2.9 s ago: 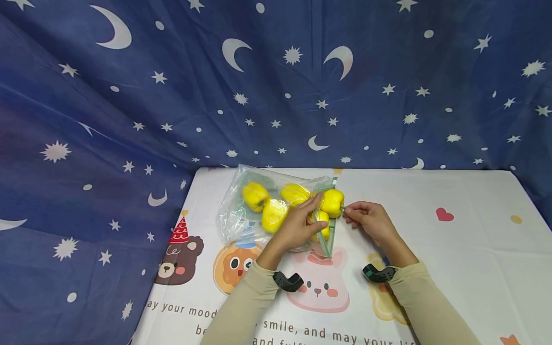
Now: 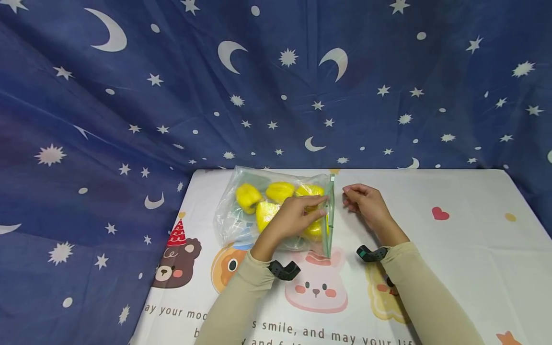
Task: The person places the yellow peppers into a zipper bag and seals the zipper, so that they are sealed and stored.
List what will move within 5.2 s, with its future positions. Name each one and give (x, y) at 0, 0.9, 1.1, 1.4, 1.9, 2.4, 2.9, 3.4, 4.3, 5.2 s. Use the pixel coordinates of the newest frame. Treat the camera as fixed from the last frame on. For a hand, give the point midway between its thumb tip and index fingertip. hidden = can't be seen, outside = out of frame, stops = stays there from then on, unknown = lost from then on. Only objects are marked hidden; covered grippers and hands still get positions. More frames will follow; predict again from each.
left hand: (325, 204) (323, 168) (326, 171) (330, 175) (330, 172) (327, 166) (329, 175) (326, 169) (321, 180) (319, 175)
right hand: (343, 189) (331, 181) (330, 182) (330, 181) (330, 183) (326, 194) (326, 199) (328, 213) (331, 225) (334, 247)

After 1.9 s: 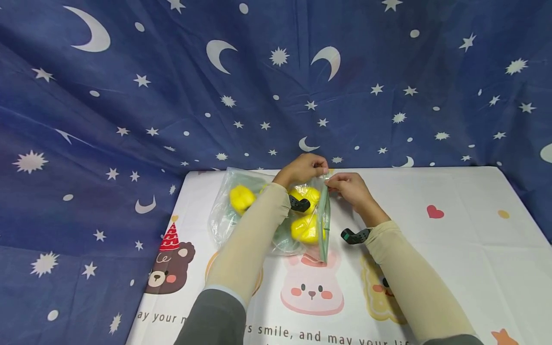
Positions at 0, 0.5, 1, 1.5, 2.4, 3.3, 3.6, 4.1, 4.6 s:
left hand: (324, 172) (321, 166) (323, 175) (320, 170) (315, 180) (313, 176) (313, 175) (314, 167) (311, 170)
right hand: (325, 184) (321, 195) (320, 199) (323, 214) (326, 226) (329, 248) (329, 252) (320, 212) (323, 213)

